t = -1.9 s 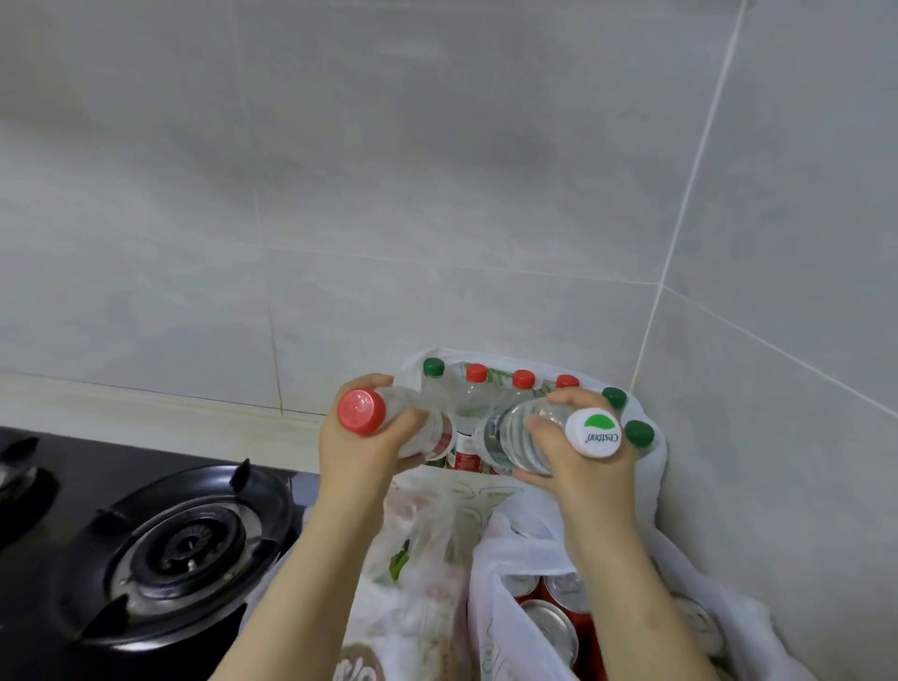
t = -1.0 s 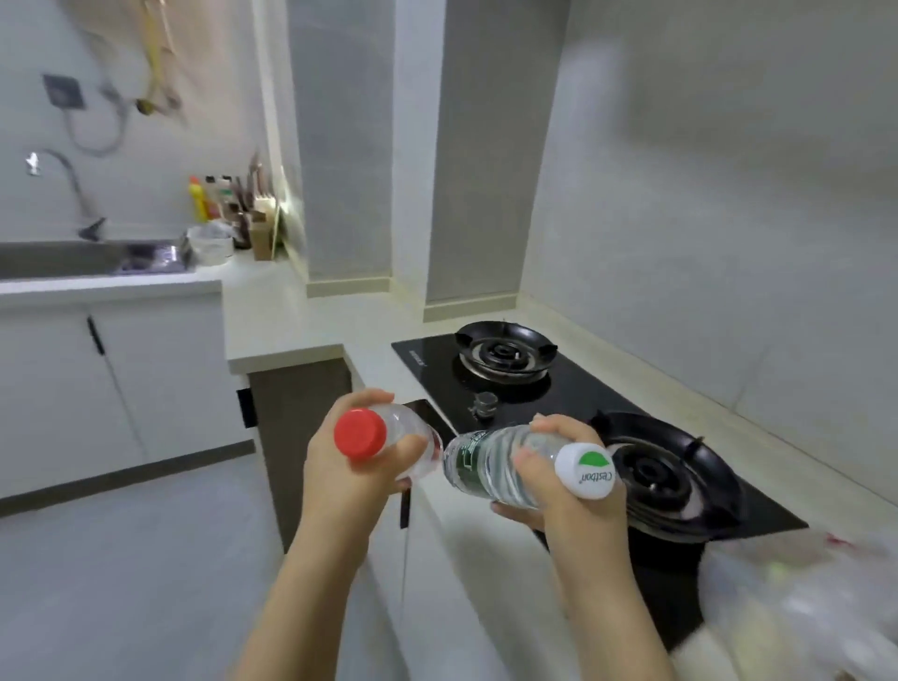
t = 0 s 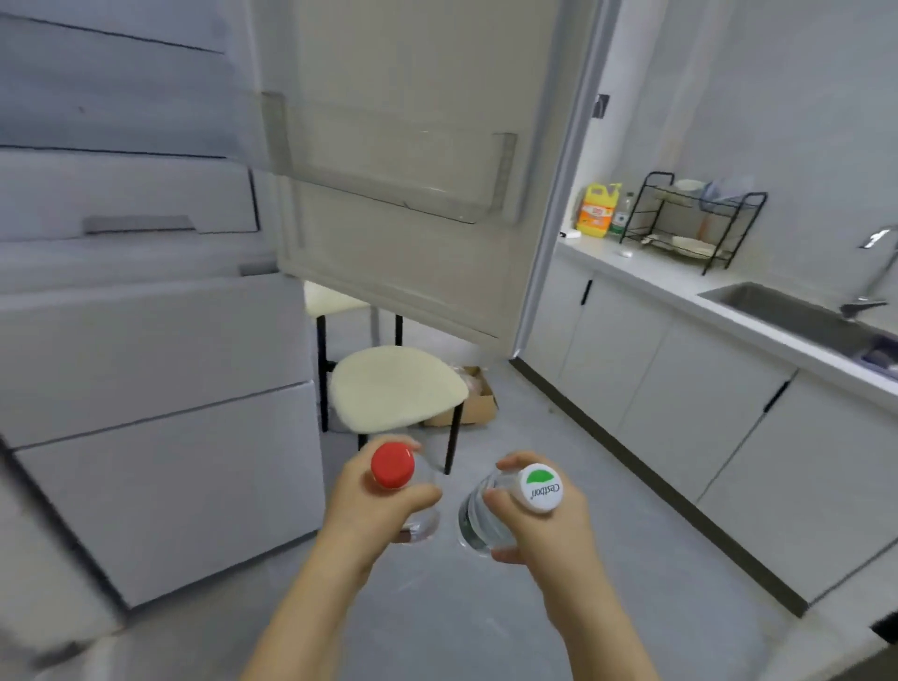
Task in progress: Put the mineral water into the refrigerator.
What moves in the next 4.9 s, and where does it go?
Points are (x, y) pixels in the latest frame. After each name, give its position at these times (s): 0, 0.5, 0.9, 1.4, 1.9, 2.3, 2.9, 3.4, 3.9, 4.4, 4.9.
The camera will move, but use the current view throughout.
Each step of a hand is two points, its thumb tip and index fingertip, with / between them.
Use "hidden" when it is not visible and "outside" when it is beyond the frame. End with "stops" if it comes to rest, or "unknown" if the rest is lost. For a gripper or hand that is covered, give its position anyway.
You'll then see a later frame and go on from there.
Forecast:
red-capped water bottle: (407, 491) (191, 408) outside outside outside outside outside outside outside outside outside
white-capped Cestbon water bottle: (501, 510) (296, 397) (126, 246) (13, 62) outside outside outside outside outside outside outside
left hand: (439, 496)/(430, 453) (222, 405)/(197, 367) (35, 242)/outside outside outside outside outside outside outside outside outside
right hand: (486, 497)/(493, 470) (278, 397)/(280, 362) (76, 237)/(98, 206) outside outside outside outside outside outside outside outside

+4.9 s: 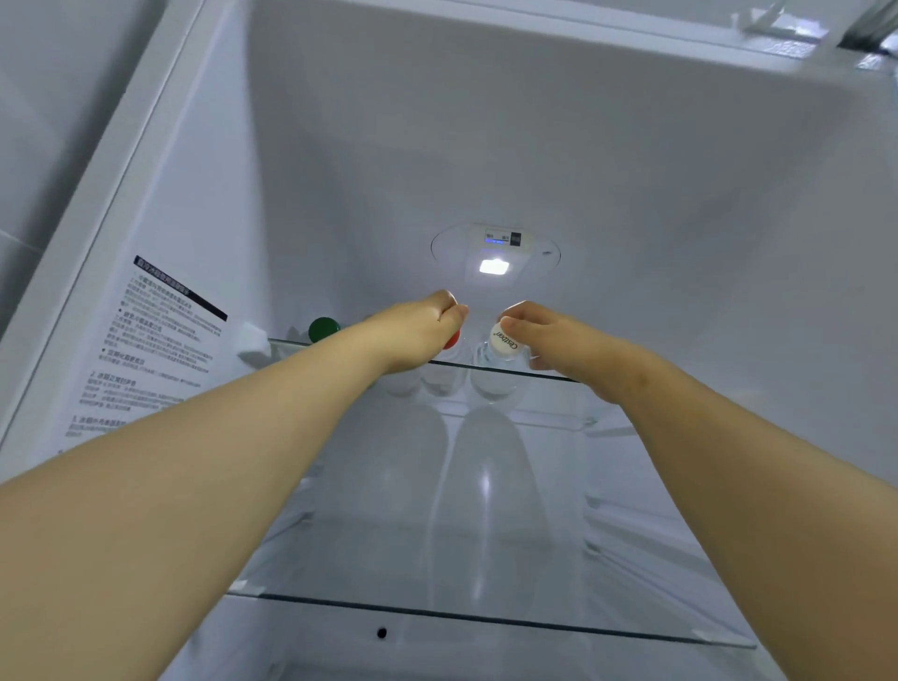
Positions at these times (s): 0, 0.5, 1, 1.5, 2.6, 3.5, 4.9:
left hand: (462, 303)/(454, 321) (464, 331)/(451, 335) (460, 341)/(446, 345) (452, 319)/(455, 324) outside unknown
right hand: (500, 318)/(491, 328) (502, 334)/(498, 342) (499, 341)/(495, 347) (508, 328)/(509, 334) outside unknown

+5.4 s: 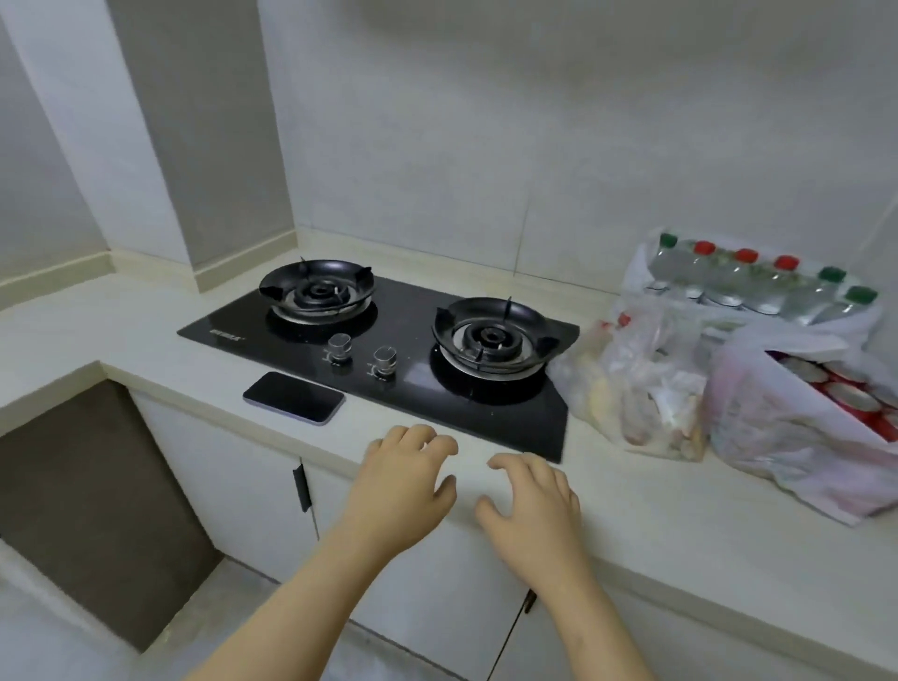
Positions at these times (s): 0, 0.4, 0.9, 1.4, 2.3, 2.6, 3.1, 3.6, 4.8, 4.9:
green-capped water bottle: (839, 315) (839, 315) (839, 315) (839, 315) (801, 314) (780, 310) (728, 294) (727, 292) (727, 299) (727, 300)
green-capped water bottle: (662, 264) (662, 264) (662, 264) (662, 264) (662, 264) (662, 264) (662, 264) (666, 280) (680, 291) (677, 292)
left hand: (457, 462)/(460, 432) (546, 400)/(556, 377) (683, 327)/(688, 311) (776, 292)/(777, 281) (766, 291)/(766, 281) (745, 287)/(745, 278) (711, 273)/(710, 269) (677, 254)/(679, 234) (702, 277)/(689, 278) (698, 278)/(685, 280)
right hand: (482, 486)/(486, 447) (560, 419)/(572, 388) (698, 337)/(706, 311) (796, 299)/(800, 280) (788, 302)/(791, 288) (762, 300)/(772, 290) (714, 277)/(726, 269) (710, 272)/(723, 266) (710, 282)/(717, 277) (710, 282)/(717, 281)

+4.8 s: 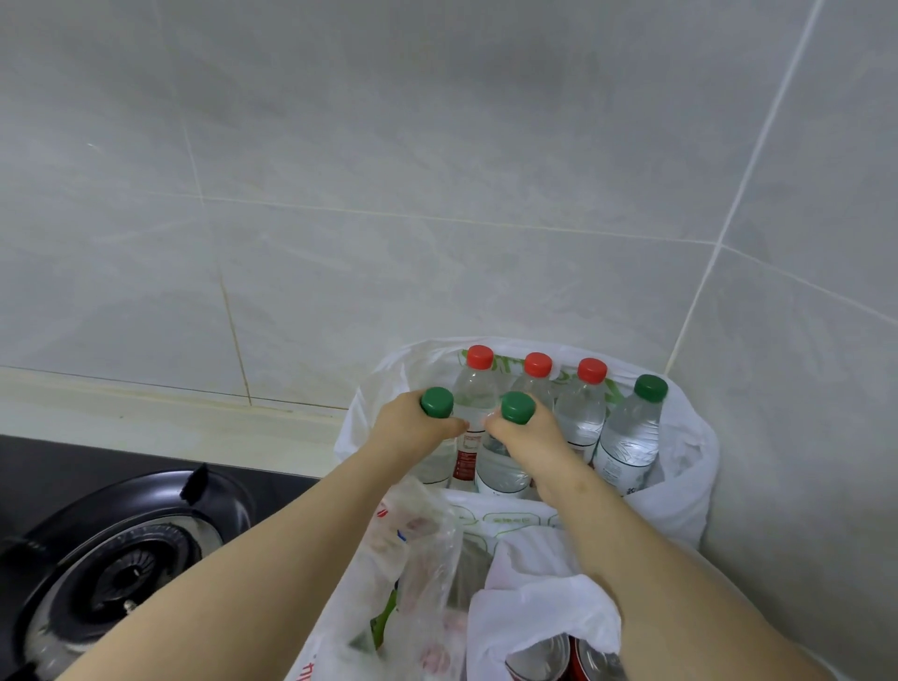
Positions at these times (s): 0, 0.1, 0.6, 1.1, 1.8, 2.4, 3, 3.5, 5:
green-capped water bottle: (505, 452) (507, 454) (507, 462) (508, 478) (544, 464) outside hidden hidden hidden
green-capped water bottle: (435, 447) (431, 447) (430, 457) (437, 473) (412, 442) outside hidden hidden hidden
left hand: (466, 419)/(451, 417) (460, 419)/(447, 420) (467, 442)/(456, 424) (467, 464)/(459, 437) (440, 424)/(415, 383) outside unknown
right hand: (481, 421)/(488, 412) (482, 421)/(489, 420) (477, 438)/(484, 433) (477, 446)/(487, 441) (535, 426)/(543, 400) (154, 624)/(79, 675) unknown

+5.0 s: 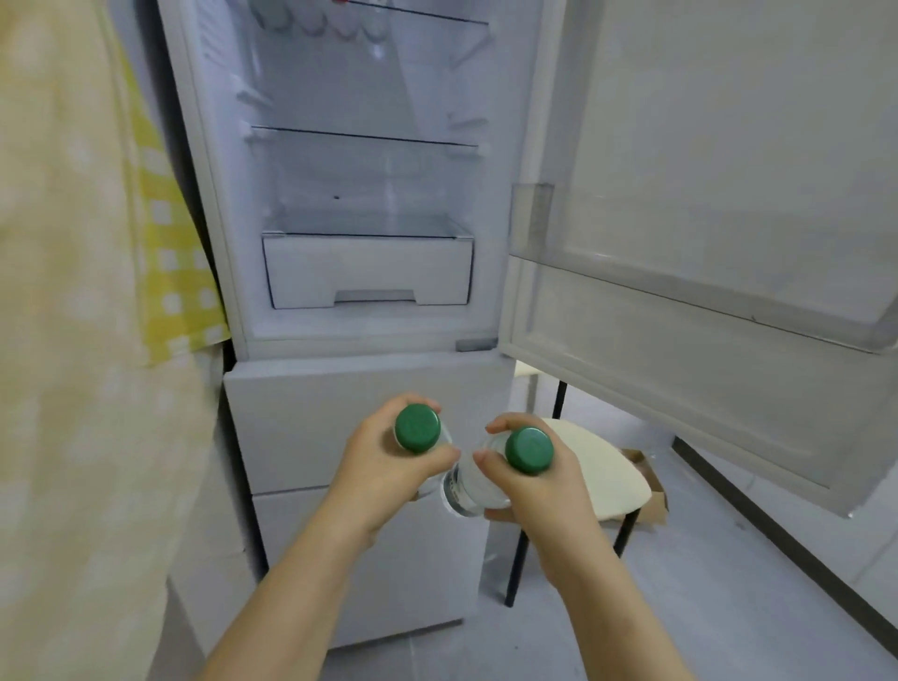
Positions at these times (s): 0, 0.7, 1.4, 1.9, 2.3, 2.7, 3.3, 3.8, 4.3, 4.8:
green-capped water bottle: (488, 475) (435, 204) (379, 68) outside outside outside outside outside outside (440, 7)
green-capped water bottle: (425, 449) (344, 209) (291, 59) outside outside outside outside outside outside (412, 11)
left hand: (455, 446)/(446, 413) (380, 182)/(355, 152) (305, 48)/(276, 7) outside outside outside outside outside outside outside
right hand: (475, 455)/(484, 433) (434, 198)/(444, 177) (376, 73)/(388, 52) outside outside outside outside outside outside outside

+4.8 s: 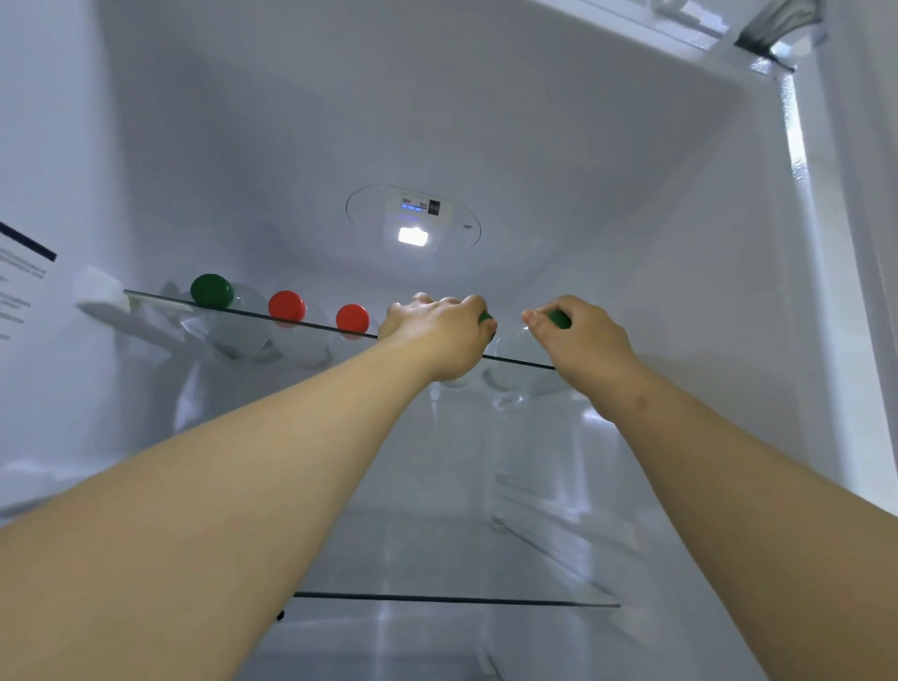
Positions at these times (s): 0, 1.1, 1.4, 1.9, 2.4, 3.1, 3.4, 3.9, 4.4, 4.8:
green-capped water bottle: (526, 351) (509, 374) (507, 376) (499, 372) (499, 372) (499, 372) hidden hidden hidden hidden
left hand: (481, 310)/(473, 325) (470, 342)/(464, 328) (469, 338)/(466, 334) (452, 321)/(451, 314) (375, 428)/(377, 396) outside unknown
right hand: (527, 304)/(530, 321) (503, 368)/(501, 364) (495, 359)/(494, 355) (498, 333)/(517, 313) (412, 442)/(437, 390) outside unknown

